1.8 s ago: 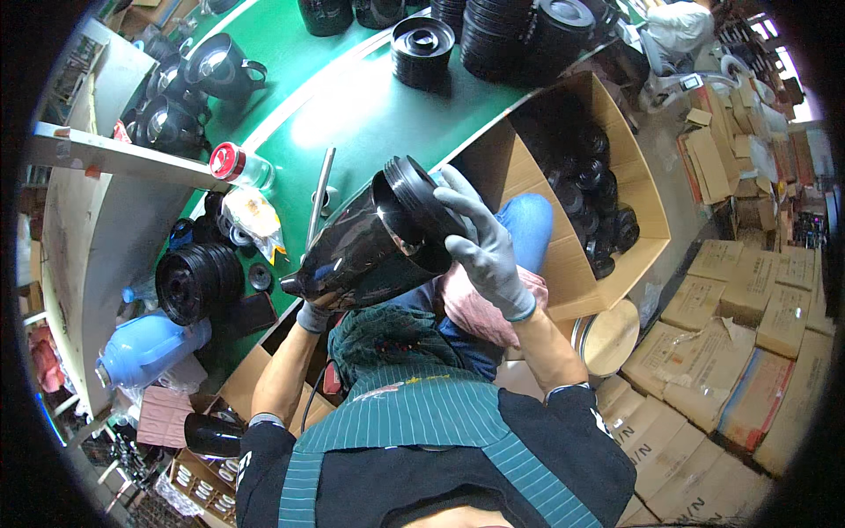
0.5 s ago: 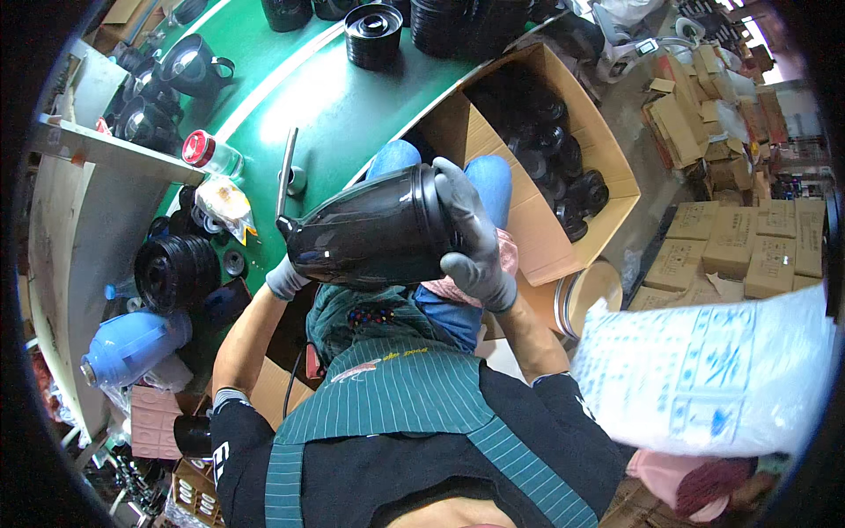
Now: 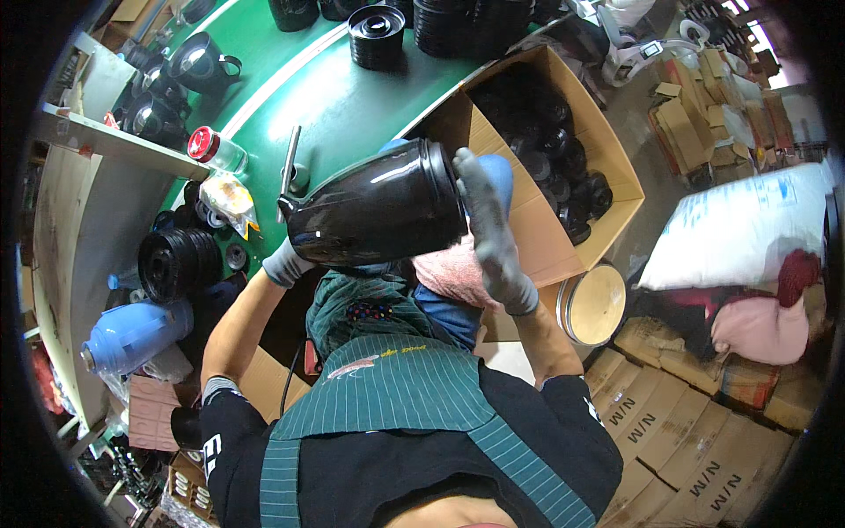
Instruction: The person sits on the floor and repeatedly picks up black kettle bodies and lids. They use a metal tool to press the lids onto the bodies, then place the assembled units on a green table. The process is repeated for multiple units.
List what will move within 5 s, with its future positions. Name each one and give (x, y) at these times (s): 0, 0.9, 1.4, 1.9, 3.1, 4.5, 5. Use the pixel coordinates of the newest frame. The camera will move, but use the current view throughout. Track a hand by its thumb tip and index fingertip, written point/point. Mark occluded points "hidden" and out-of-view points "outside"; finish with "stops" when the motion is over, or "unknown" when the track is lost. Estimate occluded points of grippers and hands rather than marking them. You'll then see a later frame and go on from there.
black kettle body: (370, 207) (366, 224) (357, 220) (370, 230) (415, 259) (410, 293) (410, 293)
round black threaded lid: (446, 189) (456, 218) (445, 218) (461, 226) (415, 225) (398, 248) (398, 248)
metal T-handle tool: (291, 174) (291, 174) (291, 174) (291, 174) (291, 174) (407, 223) (426, 275)
left hand: (345, 235)/(360, 212) (320, 213)/(322, 192) (325, 208)/(330, 196) (320, 212)/(328, 196) (330, 210)/(322, 179) (433, 165)/(453, 141) (450, 143)/(458, 127)
right hand: (485, 243)/(477, 159) (478, 215)/(460, 167) (453, 265)/(472, 176) (448, 281)/(461, 191) (405, 226)/(405, 190) (436, 310)/(447, 309) (451, 161)/(381, 185)

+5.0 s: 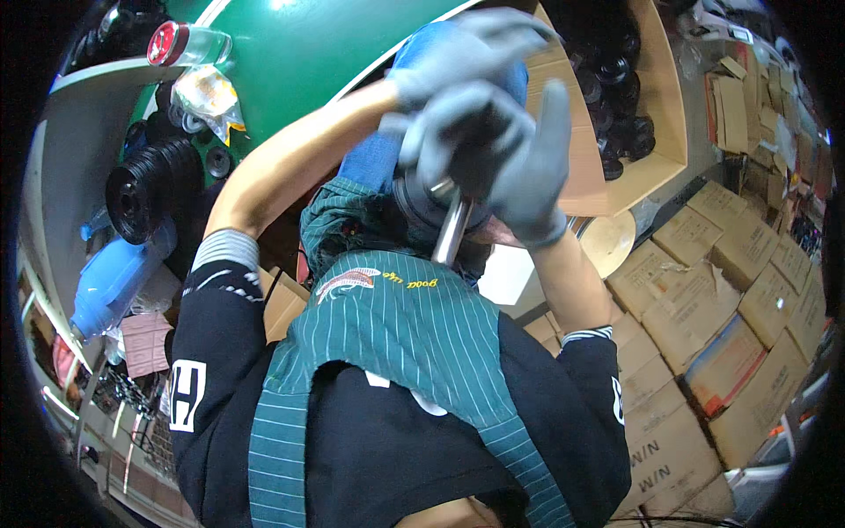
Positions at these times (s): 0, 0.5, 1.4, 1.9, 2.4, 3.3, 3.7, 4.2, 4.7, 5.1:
black kettle body: (425, 227) (425, 227) (425, 227) (425, 227) (418, 208) outside hidden hidden hidden hidden
round black threaded lid: (429, 198) (426, 196) (422, 192) (430, 170) (431, 167) hidden hidden hidden hidden hidden
metal T-handle tool: (454, 218) (445, 195) (427, 155) (433, 119) (292, 51) (283, 53) stops
black kettle body: outside outside outside outside outside outside outside outside (349, 61) (336, 113)
left hand: (518, 53)/(532, 34) (463, 153)/(437, 148) (412, 144)/(383, 155) (389, 95)/(388, 87) (291, 72)/(269, 58) unknown
right hand: (544, 109)/(425, 119) (526, 39)/(436, 17) (526, 103)/(520, 147) (505, 193)/(528, 134) (437, 225)/(470, 152) (557, 98)/(505, 78) (547, 94)/(495, 75) (474, 68)/(446, 50) (384, 139)/(368, 98) (390, 210)/(395, 173)

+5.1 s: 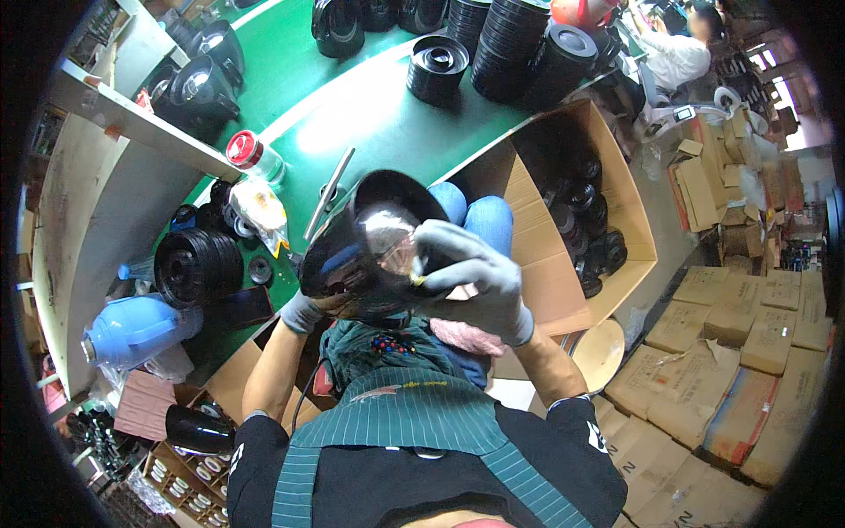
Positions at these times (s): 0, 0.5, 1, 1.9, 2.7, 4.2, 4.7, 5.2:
metal T-handle tool: (330, 193) (330, 193) (330, 193) (330, 193) (330, 193) (336, 184) (464, 277) (456, 288)
black kettle body: (370, 247) (344, 259) (366, 241) (401, 271) (403, 286) (450, 317) (434, 339) (434, 339)
round black threaded lid: (440, 55) (439, 58) (410, 153) (480, 259) (479, 282) (462, 287) (466, 307) (440, 309)
left hand: (353, 283)/(359, 251) (331, 267)/(336, 241) (350, 268)/(355, 240) (350, 273)/(354, 243) (341, 270)/(355, 246) (342, 197)/(322, 175) (450, 298)/(443, 249) (441, 218)/(460, 224)
right hand: (422, 310)/(431, 280) (459, 67)/(466, 87) (434, 191)/(435, 149) (487, 279)/(485, 230) (480, 264)/(450, 244) (458, 288)/(449, 243) (503, 233)/(481, 213) (490, 324)/(467, 325)

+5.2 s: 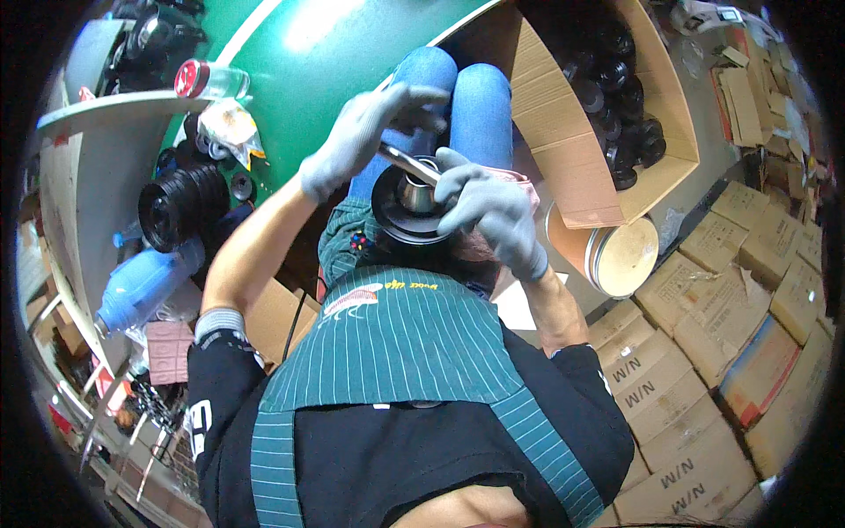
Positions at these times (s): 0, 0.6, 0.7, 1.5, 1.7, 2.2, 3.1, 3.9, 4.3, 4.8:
metal T-handle tool: (419, 176) (435, 212) (432, 205) (410, 159) (404, 156) (404, 166) (417, 159) (299, 97) stops
black kettle body: (413, 244) (413, 244) (413, 244) (413, 244) (413, 244) (413, 244) (413, 244) (412, 103) outside outside
round black threaded lid: (415, 202) (428, 201) (428, 201) (428, 201) (428, 201) (425, 202) (415, 194) (507, 44) hidden hidden
left hand: (403, 89)/(438, 95) (511, 80)/(543, 84) (462, 56)/(478, 24) (424, 177)/(377, 189) (424, 187)/(365, 195) (419, 183)/(370, 197) (395, 122)/(381, 129) (334, 187)/(299, 145) outside outside
right hand: (470, 222)/(444, 222) (401, 176)/(355, 188) (514, 80)/(406, 80) (499, 67)/(424, 45) (487, 76)/(448, 54) (449, 74)/(458, 108) (519, 201)/(504, 135) (493, 99)/(489, 74) (493, 86)/(442, 85) (513, 103)/(454, 94)

